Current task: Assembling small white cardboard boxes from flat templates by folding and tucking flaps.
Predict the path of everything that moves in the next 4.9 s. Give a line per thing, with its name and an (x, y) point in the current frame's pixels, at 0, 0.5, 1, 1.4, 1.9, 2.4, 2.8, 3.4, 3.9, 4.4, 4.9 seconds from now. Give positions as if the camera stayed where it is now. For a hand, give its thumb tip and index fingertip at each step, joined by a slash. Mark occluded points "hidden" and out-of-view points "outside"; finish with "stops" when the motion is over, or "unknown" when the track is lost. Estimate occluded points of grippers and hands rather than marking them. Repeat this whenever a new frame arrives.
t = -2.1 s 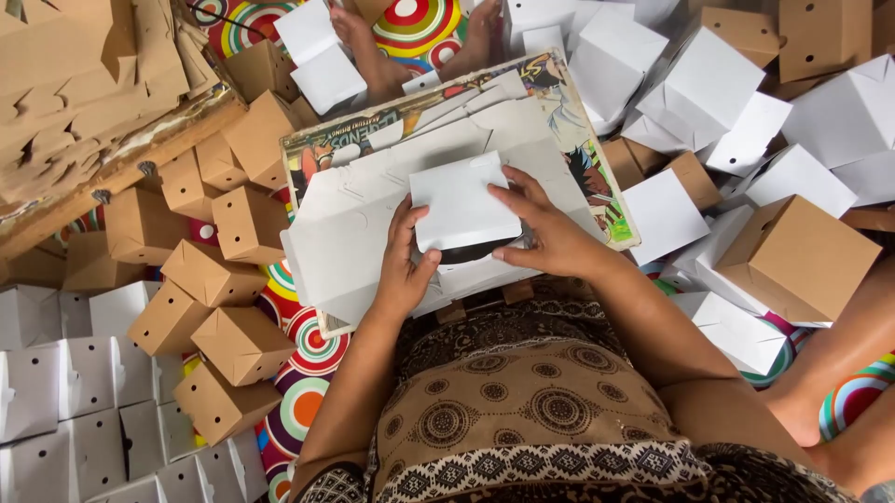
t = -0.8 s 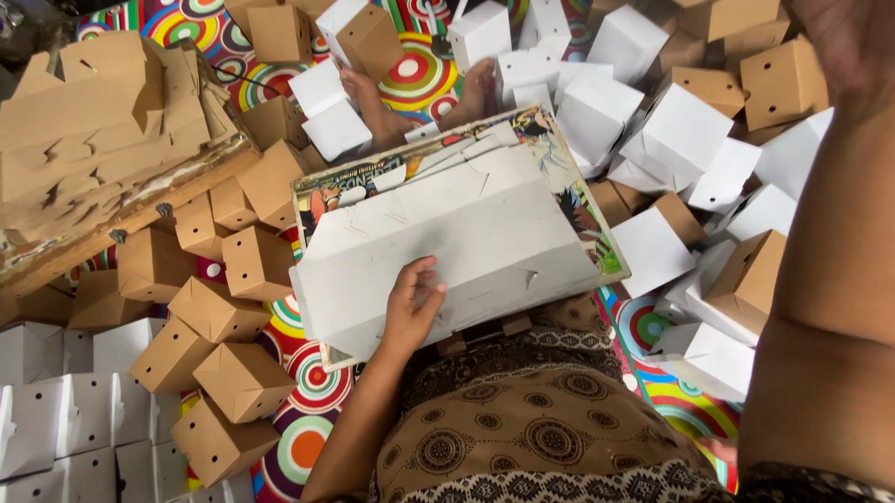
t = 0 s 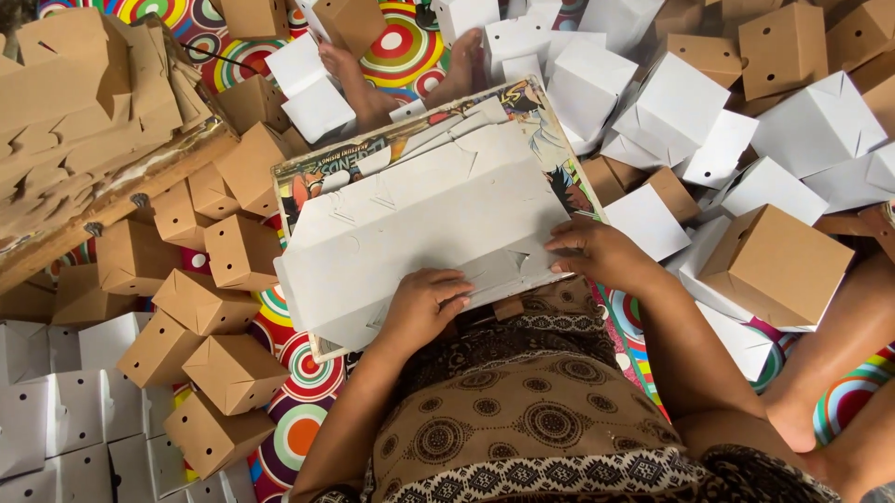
white cardboard box template: (427, 240) (435, 237) (433, 237) (437, 225) (432, 228) (433, 226) (430, 233) stops
left hand: (468, 296)/(475, 284) (417, 249)/(425, 251) (436, 255)/(443, 258) (466, 285)/(459, 268) (467, 296)/(465, 272) (470, 300)/(471, 281) (466, 305)/(469, 286) (442, 311)/(447, 290) (437, 304)/(441, 287) (437, 306)/(440, 287) (439, 303)/(440, 277)
right hand: (554, 269)/(546, 249) (561, 228)/(559, 206) (557, 230)/(546, 225) (527, 270)/(517, 249) (524, 282)/(507, 250) (512, 295)/(496, 275) (504, 288)/(492, 272) (507, 282)/(495, 271) (503, 286)/(490, 269) (507, 285)/(494, 267) (501, 256)/(501, 260)

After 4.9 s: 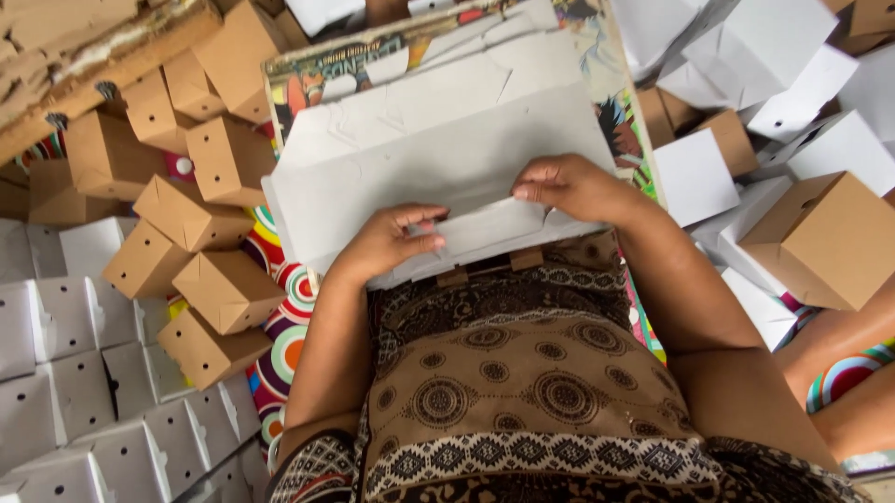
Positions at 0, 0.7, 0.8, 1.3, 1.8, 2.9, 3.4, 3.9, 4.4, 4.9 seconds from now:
white cardboard box template: (436, 161) (443, 146) (450, 146) (422, 152) (420, 128) (422, 142) (493, 143) (489, 136) (499, 123) (496, 113)
left hand: (444, 242)/(447, 212) (419, 177)/(426, 193) (432, 179)/(428, 204) (470, 205)/(471, 192) (411, 110)/(413, 111) (460, 172)/(444, 149) (457, 247)/(467, 209) (440, 217)/(455, 202) (461, 200)/(483, 206) (435, 161)/(432, 174)
right hand: (519, 195)/(517, 199) (597, 172)/(589, 154) (578, 155)/(581, 149) (513, 171)/(510, 183) (507, 172)/(508, 151) (478, 151)/(478, 147) (555, 48)/(558, 40) (611, 33)/(604, 30) (529, 177)/(530, 172) (575, 124)/(587, 131)

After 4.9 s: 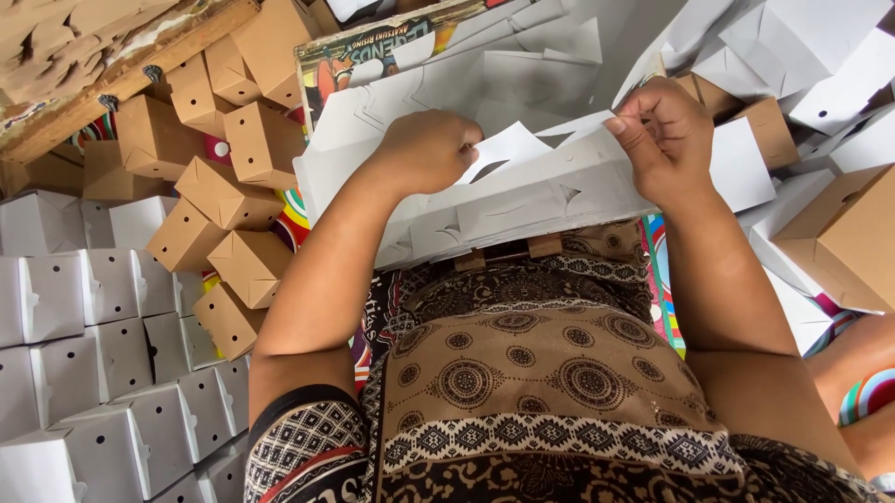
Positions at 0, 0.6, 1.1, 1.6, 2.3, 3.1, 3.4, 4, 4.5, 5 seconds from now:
white cardboard box template: (531, 105) (524, 118) (511, 123) (459, 82) (460, 99) (512, 143) (512, 144) (517, 143) stops
left hand: (466, 152)/(463, 165) (493, 156)/(502, 160) (507, 167)/(513, 170) (442, 77)/(442, 71) (452, 114)/(446, 109) (564, 226)/(579, 215) (450, 174)/(421, 114) (457, 155)/(456, 131) (460, 149)/(470, 124) (475, 168)/(467, 141)
right hand: (612, 119)/(624, 126) (569, 128)/(587, 136) (546, 153)/(550, 151) (526, 194)/(555, 135) (527, 129)/(519, 132) (576, 137)/(579, 137) (601, 129)/(630, 115) (572, 129)/(565, 126) (564, 127)/(558, 123) (550, 139)/(573, 107)

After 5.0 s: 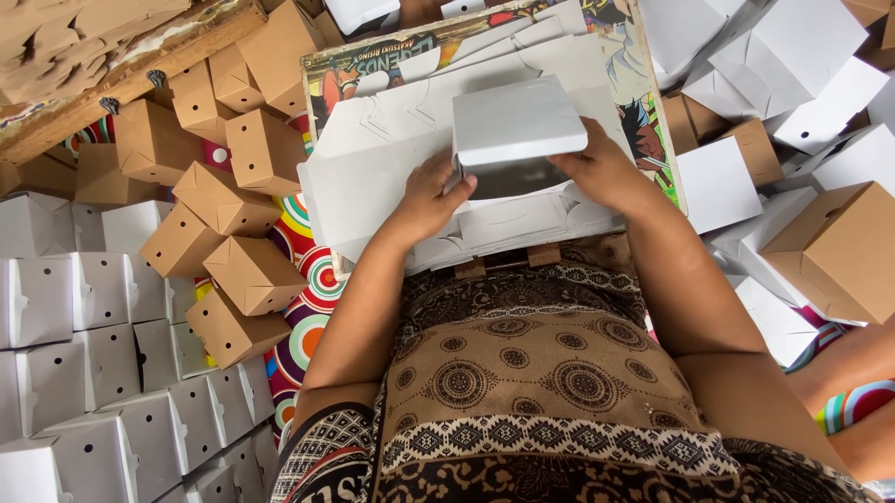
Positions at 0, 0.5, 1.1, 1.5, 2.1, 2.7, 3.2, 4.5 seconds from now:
white cardboard box template: (516, 147) (513, 143) (518, 134) (571, 131) hidden hidden hidden hidden
white cardboard box template: (413, 156) (413, 156) (413, 156) (413, 156) (413, 156) (484, 153) (482, 146) (459, 108)
left hand: (473, 177)/(465, 150) (479, 175)/(485, 142) (481, 181)/(480, 142) (453, 187)/(441, 141) (518, 228)/(523, 195) (500, 193)/(509, 191) (481, 165)/(487, 163) (430, 111)/(430, 103)
right hand: (546, 150)/(569, 119) (559, 156)/(550, 111) (563, 134)/(562, 114) (626, 84)/(606, 107) (802, 33)/(800, 6) (649, 200)/(641, 180) (616, 155)/(617, 147) (510, 182)/(532, 140)

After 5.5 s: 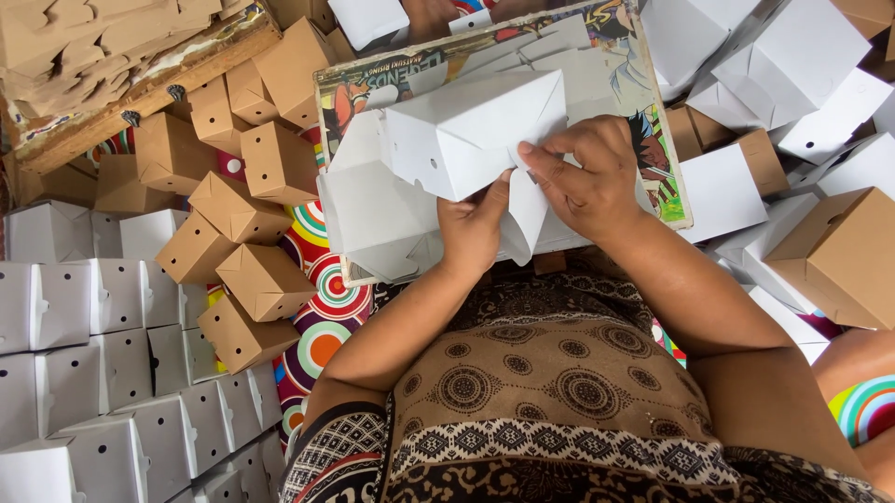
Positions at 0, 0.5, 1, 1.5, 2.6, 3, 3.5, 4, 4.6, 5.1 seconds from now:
white cardboard box template: (482, 140) (562, 164) (539, 161) (529, 155) (517, 144) (500, 141) (484, 124) (487, 133) (487, 157) (545, 161)
left hand: (510, 181)/(488, 154) (534, 241)/(549, 197) (484, 254)/(501, 221) (490, 250)/(492, 228) (526, 182)/(536, 184) (515, 173)/(519, 172) (464, 142)/(460, 144) (494, 158)/(490, 155) (509, 162)/(496, 170) (551, 243)/(554, 233)
right hand: (533, 153)/(517, 150) (597, 72)/(590, 61) (592, 103)/(591, 105) (547, 233)/(533, 225) (563, 173)/(565, 183) (561, 162)/(545, 155) (514, 185)/(536, 150) (530, 167)/(529, 154) (517, 174)/(521, 146) (591, 160)/(594, 166)

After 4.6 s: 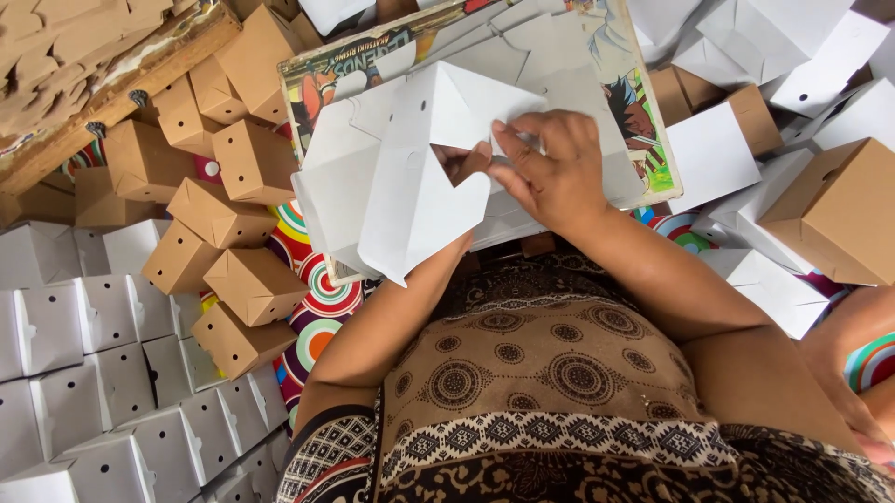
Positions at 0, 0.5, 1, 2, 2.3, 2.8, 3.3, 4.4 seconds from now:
white cardboard box template: (447, 147) (507, 147) (504, 151) (506, 150) (502, 135) (535, 152) hidden hidden
left hand: (483, 147)/(470, 156) (529, 228)/(531, 218) (434, 178)/(431, 151) (488, 217)/(460, 130) (480, 192)/(467, 140) (457, 203)/(450, 152) (498, 230)/(495, 182) (501, 237)/(501, 208)
right hand: (490, 159)/(490, 130) (568, 137)/(572, 143) (575, 124)/(564, 97) (530, 204)/(545, 95) (531, 170)/(542, 104) (586, 106)/(565, 108) outside (615, 200)/(606, 172)

